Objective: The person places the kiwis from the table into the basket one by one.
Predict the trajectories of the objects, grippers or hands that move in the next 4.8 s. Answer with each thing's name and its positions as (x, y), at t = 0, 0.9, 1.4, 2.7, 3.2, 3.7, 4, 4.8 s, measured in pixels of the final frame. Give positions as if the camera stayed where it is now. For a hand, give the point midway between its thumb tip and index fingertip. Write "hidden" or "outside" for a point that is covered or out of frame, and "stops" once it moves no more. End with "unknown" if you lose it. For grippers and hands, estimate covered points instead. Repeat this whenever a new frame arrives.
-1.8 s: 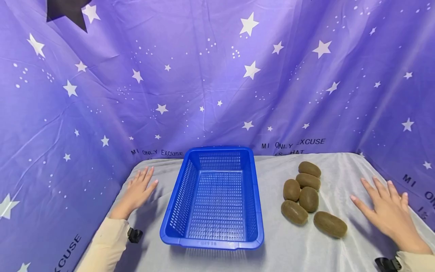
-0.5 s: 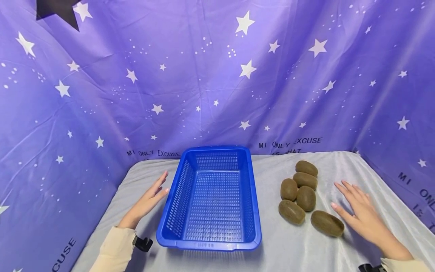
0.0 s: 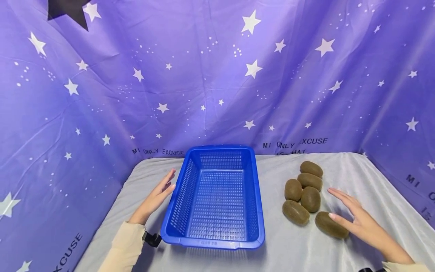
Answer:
brown kiwi: (331, 225) (331, 225) (332, 224) (332, 219) (325, 212) (315, 204) (306, 201) (280, 192)
right hand: (335, 203) (335, 219) (338, 222) (336, 218) (329, 212) (319, 203) (310, 200) (283, 192)

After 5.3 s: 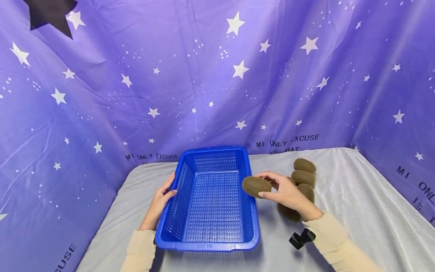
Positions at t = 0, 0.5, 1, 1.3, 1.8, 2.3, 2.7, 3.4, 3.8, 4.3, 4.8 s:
brown kiwi: (257, 187) (242, 188) (236, 191) (236, 192) (237, 200) (213, 233) stops
right hand: (260, 186) (245, 188) (238, 191) (238, 193) (239, 195) (259, 194) (279, 198) (293, 206) (292, 207) (290, 211) (291, 210)

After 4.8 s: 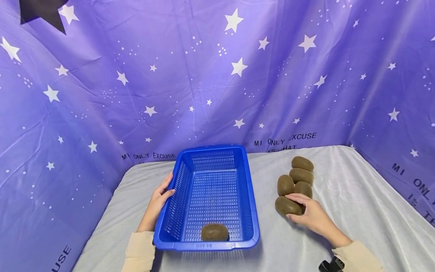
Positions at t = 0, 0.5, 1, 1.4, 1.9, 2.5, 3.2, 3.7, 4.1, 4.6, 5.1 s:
brown kiwi: (288, 207) (287, 200) (280, 192) (273, 187) (263, 180) (249, 179) (238, 185) (210, 202) stops
right hand: (290, 208) (290, 201) (284, 192) (276, 186) (266, 179) (251, 179) (240, 184) (244, 185) (259, 186) (275, 191) (291, 194)

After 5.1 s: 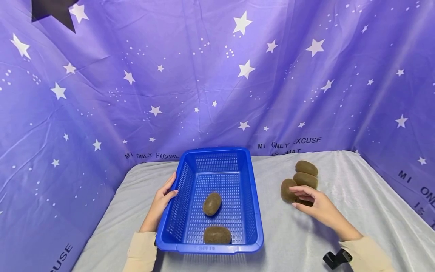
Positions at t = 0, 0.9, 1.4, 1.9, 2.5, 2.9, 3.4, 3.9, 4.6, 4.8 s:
brown kiwi: (306, 198) (306, 199) (307, 198) (307, 198) (307, 198) (306, 198) (305, 195) (299, 192) (282, 188) (278, 186)
right hand: (295, 198) (311, 195) (312, 195) (310, 197) (311, 199) (310, 198) (310, 195) (303, 192) (285, 188) (280, 187)

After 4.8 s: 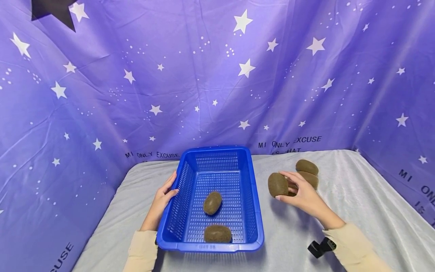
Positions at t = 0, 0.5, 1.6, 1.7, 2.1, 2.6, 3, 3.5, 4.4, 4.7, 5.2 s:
brown kiwi: (278, 185) (266, 184) (248, 187) (247, 187) (246, 186) (240, 198) (227, 205) stops
right hand: (281, 186) (269, 185) (250, 185) (250, 185) (248, 186) (248, 186) (254, 187) (270, 187) (292, 187) stops

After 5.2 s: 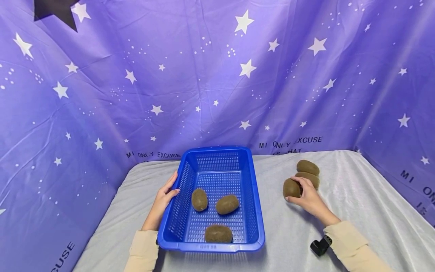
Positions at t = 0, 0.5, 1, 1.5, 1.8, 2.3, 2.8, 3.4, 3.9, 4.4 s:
brown kiwi: (292, 190) (291, 189) (291, 188) (286, 185) (281, 183) (272, 182) (264, 181) (253, 184) (246, 190) (245, 192)
right hand: (293, 189) (293, 188) (294, 187) (289, 184) (284, 183) (274, 182) (266, 181) (255, 184) (248, 189) (248, 190)

